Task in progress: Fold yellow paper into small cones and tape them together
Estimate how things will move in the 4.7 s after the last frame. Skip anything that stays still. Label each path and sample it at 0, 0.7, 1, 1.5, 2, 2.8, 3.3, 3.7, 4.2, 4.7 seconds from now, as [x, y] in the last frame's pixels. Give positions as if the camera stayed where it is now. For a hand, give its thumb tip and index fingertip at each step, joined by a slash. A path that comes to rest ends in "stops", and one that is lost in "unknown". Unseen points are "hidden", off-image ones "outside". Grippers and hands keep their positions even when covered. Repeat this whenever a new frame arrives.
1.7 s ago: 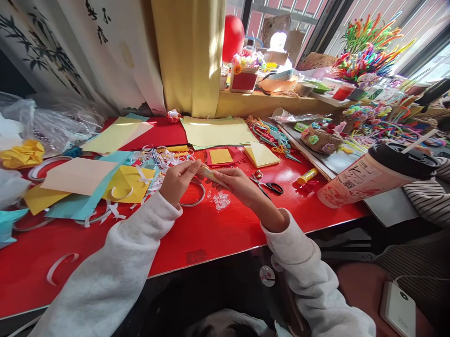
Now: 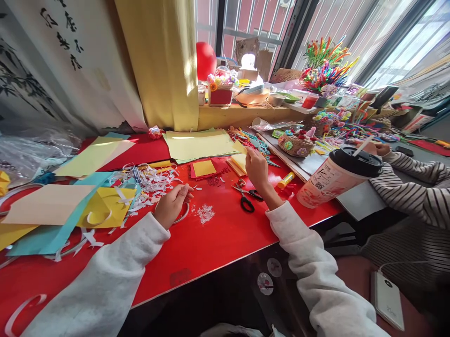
pale yellow paper square: [240, 161] [184, 179] [194, 184] [200, 183] [196, 198] [196, 202] [196, 205] [200, 217] [204, 222] [204, 209]
left hand: [189, 186]/[193, 191] [178, 182]/[177, 174] [181, 186]/[185, 169] [196, 200]/[205, 183] [193, 190]/[194, 186] [190, 187]/[187, 191] [190, 189]/[185, 195] [199, 197]/[193, 202] [202, 199]/[196, 203] [204, 198]/[195, 206]
right hand: [249, 154]/[243, 148] [202, 180]/[199, 166] [207, 178]/[205, 167] [212, 170]/[199, 174] [197, 187]/[199, 184] [195, 189]/[198, 191] [198, 186]/[204, 193] [195, 192]/[197, 194] [196, 190]/[199, 195] [203, 180]/[209, 187]

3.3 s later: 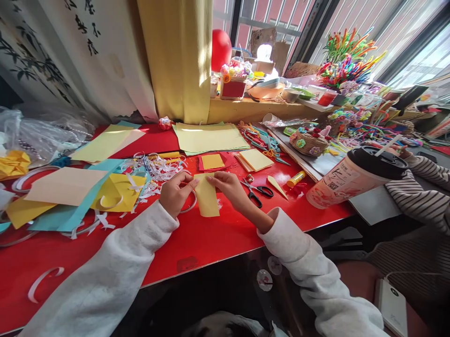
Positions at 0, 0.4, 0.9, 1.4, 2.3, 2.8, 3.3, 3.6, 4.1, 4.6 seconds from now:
pale yellow paper square: [207, 195] [210, 207] [213, 212] [214, 199] [207, 181] [208, 180] [211, 177] [205, 191] [206, 208] [229, 176]
left hand: [200, 179]/[194, 185] [208, 188]/[202, 193] [212, 190]/[204, 194] [214, 189]/[204, 197] [202, 180]/[198, 185] [202, 178]/[197, 192] [211, 186]/[203, 203] [201, 177]/[199, 182] [211, 191]/[208, 197] [215, 193]/[215, 202]
right hand: [208, 177]/[213, 185] [205, 182]/[207, 185] [206, 180]/[208, 186] [213, 171]/[218, 179] [220, 164]/[213, 169] [216, 170]/[214, 172] [216, 169]/[213, 172] [207, 181]/[205, 183] [206, 182]/[212, 187] [238, 156]/[237, 163]

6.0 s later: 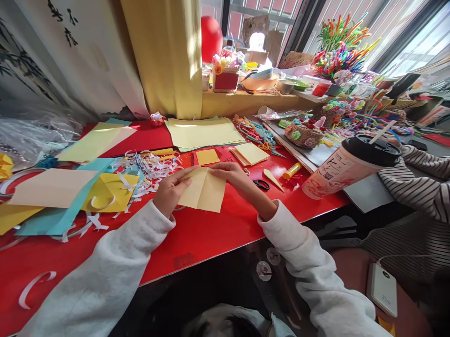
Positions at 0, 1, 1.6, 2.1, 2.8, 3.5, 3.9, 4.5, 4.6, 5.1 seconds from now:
pale yellow paper square: [203, 189] [203, 198] [206, 204] [205, 208] [203, 207] [208, 195] [210, 199] [212, 206] [212, 206] [213, 198]
left hand: [194, 178]/[197, 168] [193, 186]/[203, 180] [207, 189]/[206, 190] [207, 190]/[205, 194] [208, 193]/[206, 194] [206, 188]/[206, 189] [209, 193]/[208, 191] [209, 192]/[203, 199] [210, 191]/[204, 198] [208, 190]/[199, 201]
right hand: [212, 170]/[206, 173] [209, 172]/[209, 182] [206, 180]/[208, 185] [205, 184]/[208, 190] [207, 190]/[210, 194] [205, 181]/[204, 175] [206, 179]/[205, 171] [205, 185]/[205, 183] [205, 185]/[206, 186] [210, 175]/[212, 179]

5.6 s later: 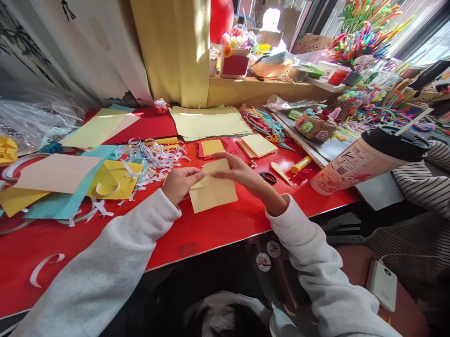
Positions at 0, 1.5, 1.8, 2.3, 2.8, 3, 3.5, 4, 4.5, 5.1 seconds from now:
pale yellow paper square: [213, 186] [207, 190] [209, 190] [207, 189] [207, 191] [208, 194] [204, 201] [200, 193] [202, 196] [200, 180]
left hand: [209, 173]/[208, 174] [207, 171]/[205, 175] [207, 171]/[206, 175] [207, 170]/[205, 174] [208, 173]/[206, 177] [210, 173]/[208, 177] [209, 174]/[206, 179] [202, 167]/[198, 172] [207, 170]/[206, 174] [197, 164]/[196, 152]
right hand: [213, 173]/[210, 160] [209, 178]/[208, 181] [208, 179]/[204, 179] [210, 178]/[209, 183] [208, 184]/[210, 186] [207, 186]/[219, 187] [205, 182]/[219, 190] [207, 188]/[216, 192] [201, 181]/[215, 188] [211, 167]/[210, 168]

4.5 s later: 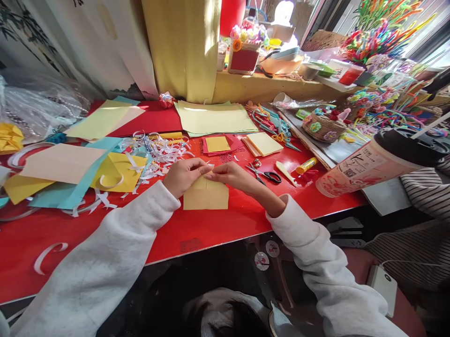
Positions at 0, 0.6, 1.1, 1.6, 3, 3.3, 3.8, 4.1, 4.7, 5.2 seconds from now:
pale yellow paper square: [206, 192] [204, 177] [201, 182] [201, 183] [202, 186] [205, 189] [207, 188] [210, 186] [211, 194] [217, 197]
left hand: [211, 166]/[210, 170] [202, 160]/[201, 147] [205, 164]/[208, 163] [204, 168]/[205, 163] [206, 172]/[204, 171] [210, 177]/[207, 178] [212, 181]/[206, 182] [212, 184]/[206, 183] [215, 178]/[210, 181] [215, 173]/[208, 173]
right hand: [206, 177]/[219, 185] [216, 163]/[215, 164] [215, 166]/[213, 166] [213, 165]/[211, 166] [215, 161]/[215, 169] [212, 165]/[215, 171] [211, 169]/[213, 169] [215, 165]/[215, 166] [211, 172]/[211, 174] [211, 175]/[209, 179]

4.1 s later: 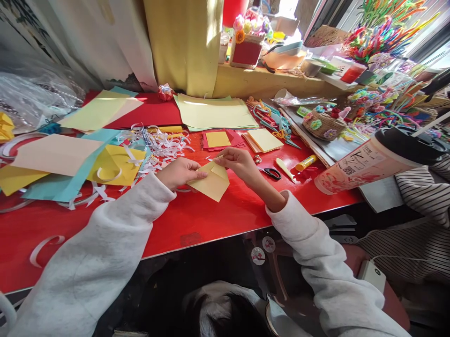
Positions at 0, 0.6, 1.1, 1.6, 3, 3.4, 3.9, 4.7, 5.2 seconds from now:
pale yellow paper square: [211, 181] [211, 188] [217, 191] [200, 132] [196, 138] [200, 146] [207, 148] [209, 143] [213, 141]
left hand: [213, 179]/[207, 178] [216, 173]/[211, 175] [216, 168]/[208, 168] [180, 139]/[175, 139] [184, 143]/[182, 139] [188, 152]/[187, 139] [193, 152]/[197, 146] [195, 149]/[194, 156] [197, 152]/[193, 164]
right hand: [216, 159]/[216, 161] [212, 166]/[211, 169] [212, 169]/[210, 174] [215, 159]/[206, 157] [190, 149]/[189, 149] [193, 155]/[191, 154] [197, 151]/[195, 151] [201, 146]/[200, 150] [204, 144]/[202, 150]

